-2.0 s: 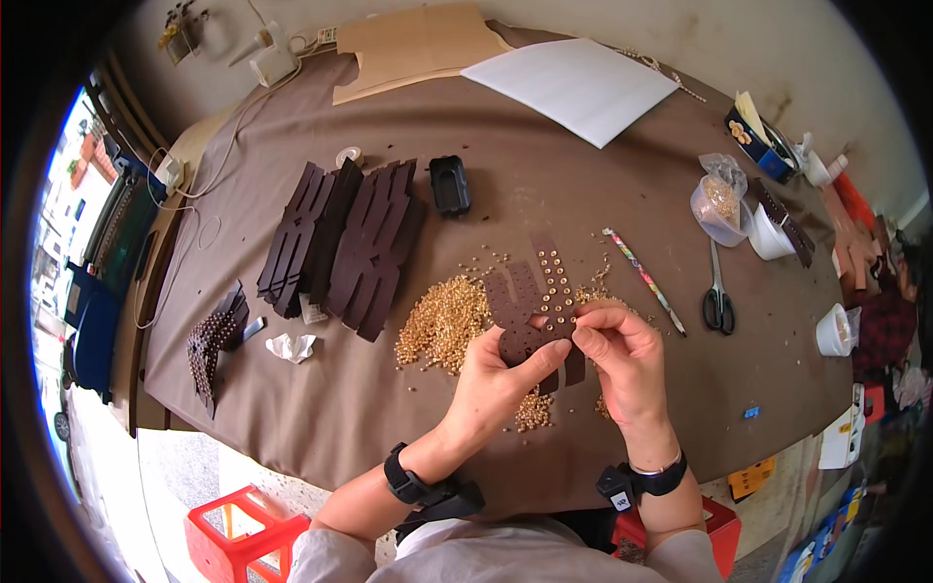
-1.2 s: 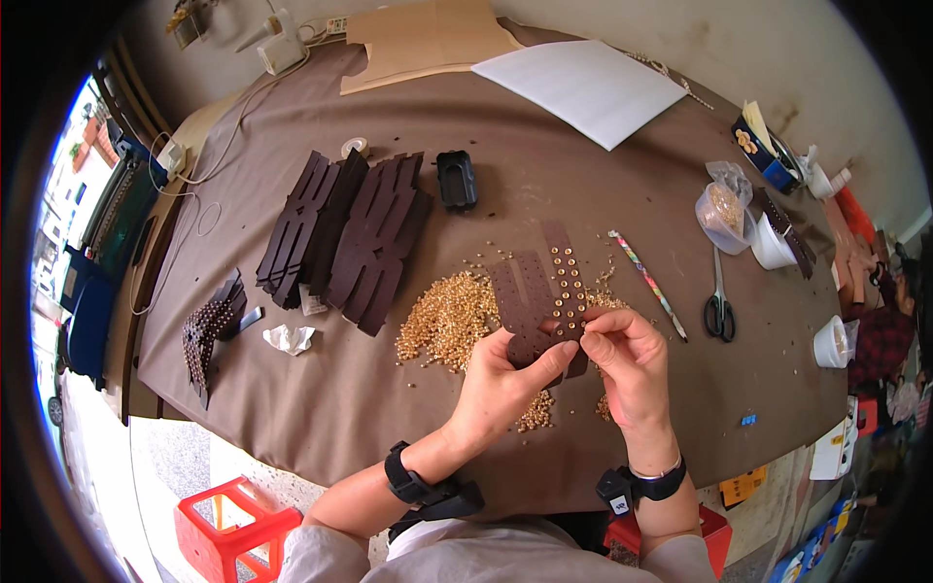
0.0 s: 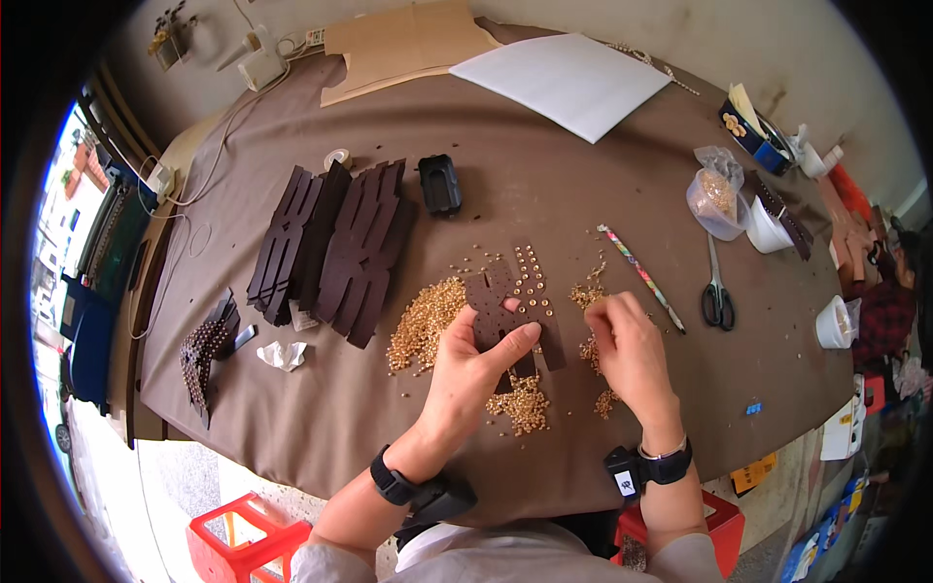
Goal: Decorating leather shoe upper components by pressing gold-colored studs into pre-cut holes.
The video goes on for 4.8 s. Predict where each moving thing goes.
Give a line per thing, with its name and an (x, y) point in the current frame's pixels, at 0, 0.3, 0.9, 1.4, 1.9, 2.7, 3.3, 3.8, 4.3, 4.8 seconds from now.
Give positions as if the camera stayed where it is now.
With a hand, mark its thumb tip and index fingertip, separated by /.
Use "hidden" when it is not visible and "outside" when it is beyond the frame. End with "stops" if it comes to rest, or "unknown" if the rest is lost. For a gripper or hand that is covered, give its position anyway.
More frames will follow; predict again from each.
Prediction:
brown perforated leather shoe upper, partly gold-studded: (512, 309) (520, 314) (537, 316) (541, 314) (558, 320) (507, 309) (531, 319) (541, 317) (518, 318) (521, 318)
left hand: (533, 328)/(520, 307) (537, 330)/(530, 307) (546, 335)/(556, 326) (557, 344)/(561, 326) (561, 354)/(551, 345) (537, 327)/(526, 308) (558, 348)/(560, 332) (559, 355)/(555, 337) (555, 337)/(547, 333) (550, 339)/(534, 316)
right hand: (597, 327)/(600, 316) (589, 327)/(582, 317) (575, 337)/(581, 323) (573, 343)/(577, 331) (579, 337)/(593, 315) (592, 322)/(594, 315) (571, 342)/(577, 331) (569, 344)/(578, 333) (581, 331)/(580, 313) (598, 342)/(600, 339)

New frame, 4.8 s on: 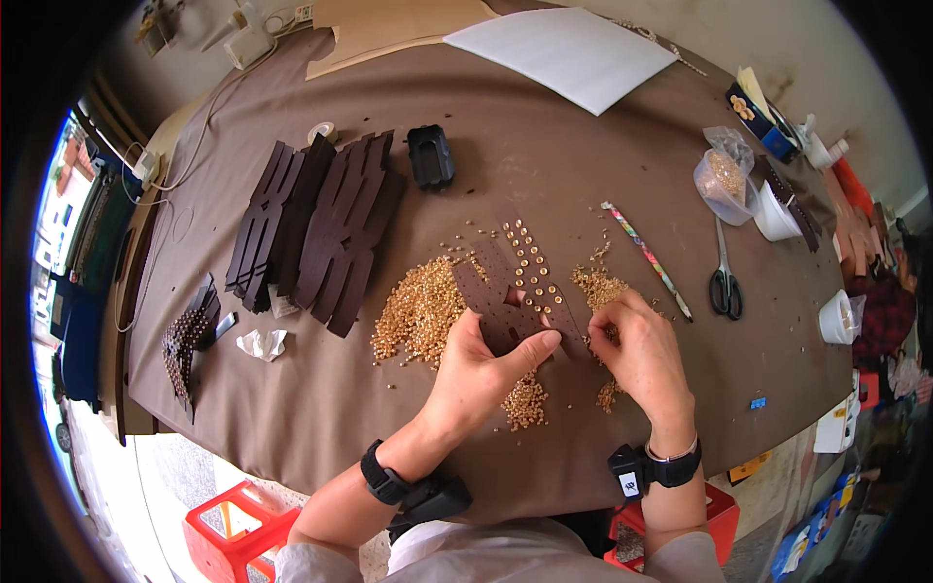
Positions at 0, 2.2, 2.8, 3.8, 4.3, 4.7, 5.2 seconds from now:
brown perforated leather shoe upper, partly gold-studded: (519, 303) (532, 306) (542, 312) (502, 298) (499, 290) (511, 292) (525, 298)
left hand: (551, 327)/(533, 301) (564, 340)/(563, 340) (557, 353)/(558, 329) (544, 321)/(535, 309) (537, 315)/(523, 299) (541, 314)/(541, 312) (558, 327)/(558, 318)
right hand: (602, 329)/(604, 325) (581, 329)/(592, 323) (577, 335)/(589, 327) (598, 326)/(603, 323) (599, 347)/(602, 343) (604, 306)/(605, 303) (573, 324)/(575, 314)

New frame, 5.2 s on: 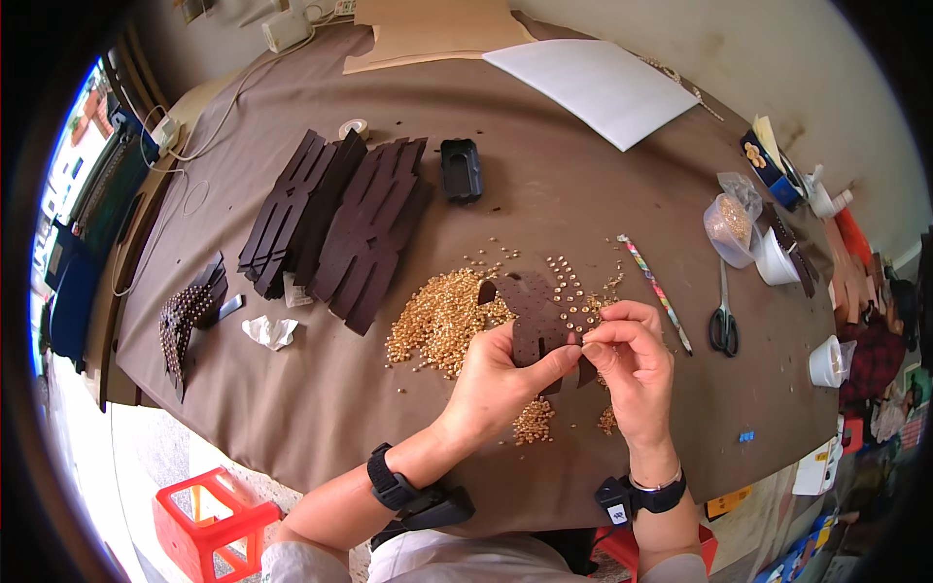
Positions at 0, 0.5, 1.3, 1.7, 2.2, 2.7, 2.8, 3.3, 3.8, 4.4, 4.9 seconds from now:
brown perforated leather shoe upper, partly gold-studded: (545, 318) (548, 315) (554, 315) (563, 324) (567, 321) (557, 311) (557, 315) (555, 317) (557, 320) (562, 315) (573, 320)
left hand: (575, 348)/(575, 340) (577, 351)/(572, 348) (569, 353)/(566, 338) (565, 357)/(557, 346) (565, 356)/(560, 342) (570, 353)/(569, 335) (565, 357)/(561, 339) (572, 358)/(569, 344) (579, 356)/(578, 341) (584, 362)/(585, 345) (584, 365)/(583, 348)
right hand: (588, 347)/(592, 337) (586, 349)/(596, 337) (584, 346)/(591, 324) (584, 347)/(584, 340) (585, 348)/(586, 337) (588, 347)/(587, 334) (588, 350)/(585, 332) (587, 354)/(604, 346) (594, 357)/(605, 344) (595, 356)/(607, 346) (602, 357)/(636, 315)

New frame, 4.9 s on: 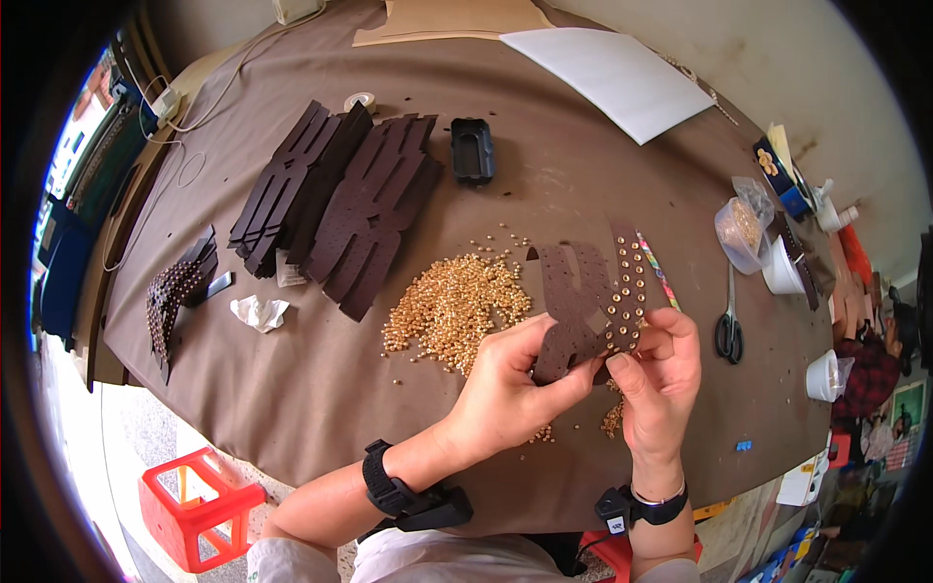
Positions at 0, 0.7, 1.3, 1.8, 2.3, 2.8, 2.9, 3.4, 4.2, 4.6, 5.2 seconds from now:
brown perforated leather shoe upper, partly gold-studded: (588, 316) (544, 305) (527, 296) (552, 306) (555, 310) (558, 315) (558, 315) (569, 312) (507, 273) (524, 287) (527, 288)
left hand: (596, 365)/(596, 347) (567, 317)/(562, 301) (561, 317)/(546, 293) (579, 347)/(571, 331) (583, 345)/(580, 336) (587, 351)/(584, 338) (588, 354)/(587, 338) (582, 362)/(577, 352) (542, 289)/(532, 275) (557, 312)/(549, 300) (558, 320)/(552, 307)
right hand: (615, 358)/(652, 316) (625, 334)/(626, 323) (608, 336)/(611, 327) (619, 345)/(614, 332) (622, 348)/(620, 332) (602, 353)/(609, 342) (602, 352)/(609, 340) (610, 348)/(635, 326) (586, 334)/(588, 324) (580, 343)/(584, 336) (585, 347)/(587, 338)

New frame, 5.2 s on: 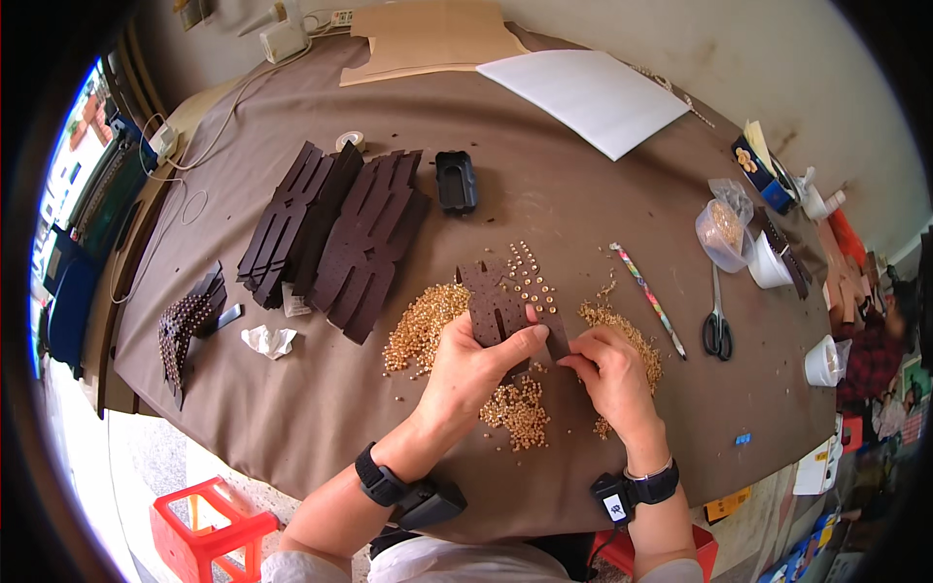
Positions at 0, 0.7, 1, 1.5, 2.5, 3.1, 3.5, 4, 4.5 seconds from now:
brown perforated leather shoe upper, partly gold-studded: (510, 306) (534, 324) (540, 326) (539, 322) (540, 322) (547, 321) stops
left hand: (541, 333)/(535, 322) (561, 361)/(557, 351) (563, 365)/(561, 354) (565, 364)/(561, 352) (567, 363)/(563, 353) (562, 369)/(562, 349) (562, 369)/(559, 356) stops

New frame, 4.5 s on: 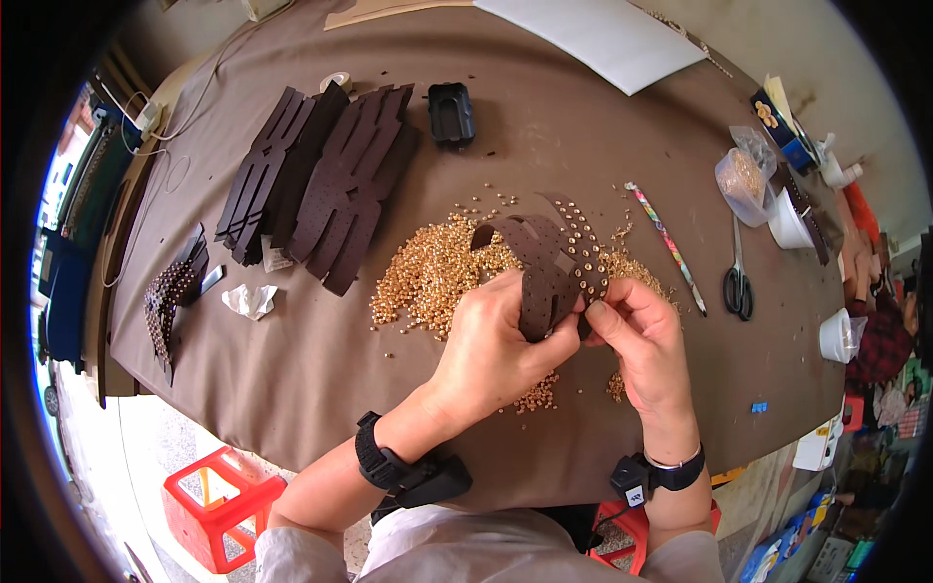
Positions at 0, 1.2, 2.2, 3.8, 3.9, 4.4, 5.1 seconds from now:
left hand: (567, 321)/(561, 302) (579, 313)/(578, 294) (573, 322)/(577, 300) (560, 318)/(559, 297) (559, 318)/(560, 298) (567, 304)/(569, 297) (574, 306)/(581, 295)
right hand: (592, 301)/(587, 300) (598, 301)/(617, 293) (598, 311)/(599, 307) (585, 311)/(580, 296) (584, 312)/(579, 297) (599, 311)/(612, 300) (600, 314)/(615, 307)

